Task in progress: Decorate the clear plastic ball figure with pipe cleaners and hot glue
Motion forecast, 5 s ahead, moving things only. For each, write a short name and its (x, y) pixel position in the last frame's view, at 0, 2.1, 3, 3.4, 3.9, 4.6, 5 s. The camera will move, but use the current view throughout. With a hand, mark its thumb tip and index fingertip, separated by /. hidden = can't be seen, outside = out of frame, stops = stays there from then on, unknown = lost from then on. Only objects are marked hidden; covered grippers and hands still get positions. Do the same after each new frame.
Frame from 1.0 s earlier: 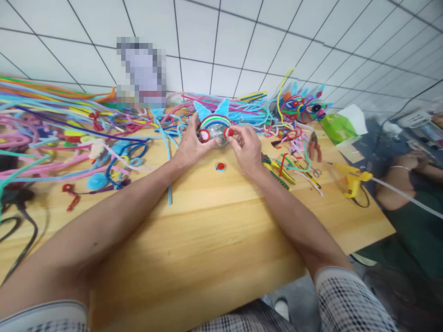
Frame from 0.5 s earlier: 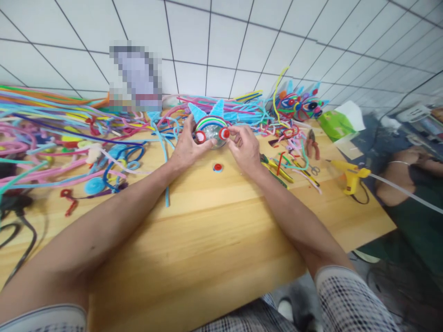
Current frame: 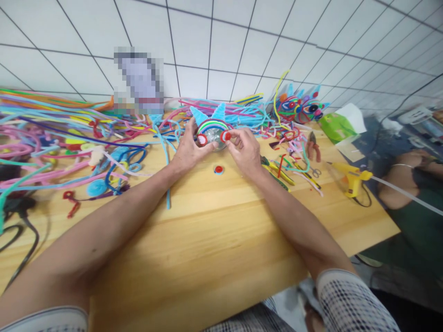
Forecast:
clear ball figure with blue ears: (213, 134) (217, 134) (224, 141) stops
yellow hot glue gun: (354, 177) (355, 160) (254, 172) (253, 172) (253, 168) stops
left hand: (219, 146)/(199, 115) (219, 151)/(205, 133) (225, 157)/(216, 135) stops
right hand: (228, 141)/(226, 136) (327, 166)/(330, 166) (255, 177)/(251, 168) (253, 177)/(250, 171) (253, 174)/(250, 169) stops

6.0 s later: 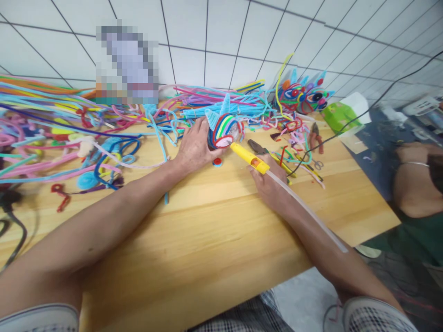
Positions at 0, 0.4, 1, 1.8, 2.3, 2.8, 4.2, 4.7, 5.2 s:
yellow hot glue gun: (250, 158) (251, 158) (251, 158) (267, 157) (388, 157) (362, 177) stops
red and blue coiled eye piece: (218, 161) (218, 161) (218, 161) (218, 161) (218, 161) (218, 161) (233, 145) (227, 138) (226, 137)
right hand: (251, 166)/(248, 163) (252, 166)/(250, 163) (251, 165)/(254, 162) (257, 165)/(257, 163) (362, 162)/(360, 164) (347, 183)/(355, 190) (231, 149)/(230, 143) (226, 141)/(224, 133) (224, 142)/(224, 130)

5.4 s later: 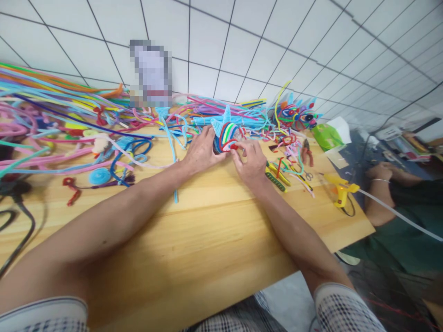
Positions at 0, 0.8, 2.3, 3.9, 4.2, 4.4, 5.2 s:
clear ball figure with blue ears: (227, 136) (227, 136) (225, 138) (229, 139) (230, 137) (233, 131) (254, 148)
red and blue coiled eye piece: (234, 146) (234, 145) (232, 148) (226, 145) (221, 143) (220, 136) (244, 151)
left hand: (226, 153)/(220, 135) (226, 153)/(219, 136) (221, 155)/(216, 139) (226, 157)/(218, 137) (232, 153)/(218, 135) (235, 151)/(222, 133) (240, 158)/(238, 145)
right hand: (232, 149)/(232, 144) (235, 147)/(235, 142) (232, 151)/(226, 146) (237, 151)/(240, 153) (240, 148)/(243, 150) (246, 144)/(243, 142) (255, 159)/(260, 149)

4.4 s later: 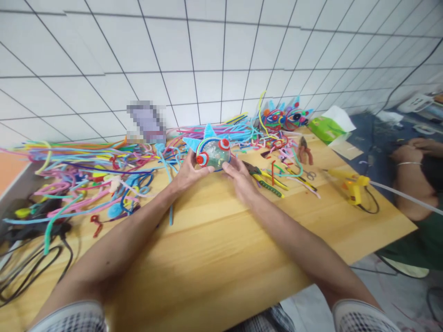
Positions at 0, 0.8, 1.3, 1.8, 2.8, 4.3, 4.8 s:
clear ball figure with blue ears: (213, 152) (234, 162) (235, 164) stops
red and blue coiled eye piece: (200, 160) (220, 169) (221, 171) (221, 172) (222, 171) stops
left hand: (216, 169)/(206, 154) (221, 174)/(217, 163) (224, 176)/(220, 170) (224, 177)/(221, 170) (223, 176)/(222, 171) stops
right hand: (223, 162)/(226, 158) (233, 173)/(243, 161) (234, 174)/(243, 164) (233, 175)/(242, 163) (237, 173)/(244, 165) stops

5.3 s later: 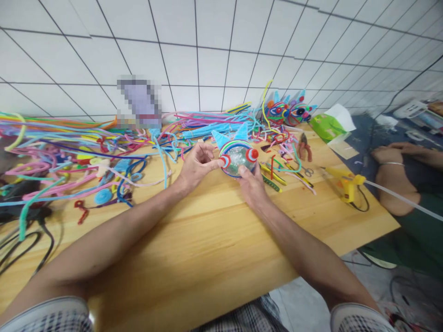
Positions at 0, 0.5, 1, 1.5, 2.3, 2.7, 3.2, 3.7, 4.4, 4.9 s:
red and blue coiled eye piece: (224, 161) (221, 170) (222, 170) (223, 171) (222, 170) (223, 169) (222, 170) (223, 169) (221, 165) (222, 165)
left hand: (224, 163)/(214, 151) (225, 171)/(228, 155) (226, 171)/(229, 156) (225, 171)/(229, 153) (227, 172)/(230, 153) (225, 172)/(230, 153) (227, 173)/(231, 155) (226, 173)/(231, 156) (226, 170)/(225, 163) (226, 169)/(225, 163)

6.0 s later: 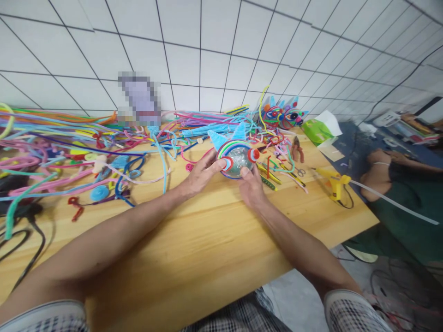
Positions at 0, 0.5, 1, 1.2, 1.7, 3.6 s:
clear ball figure with blue ears: (236, 159) (232, 160) (232, 160) (233, 160) (237, 155) (228, 165)
red and blue coiled eye piece: (224, 163) (223, 164) (222, 164) (223, 165) (221, 158) (216, 167)
left hand: (229, 161)/(231, 156) (225, 159)/(230, 156) (224, 164)/(226, 160) (227, 165)/(226, 156) (240, 182)/(228, 141) (219, 203)/(208, 187)

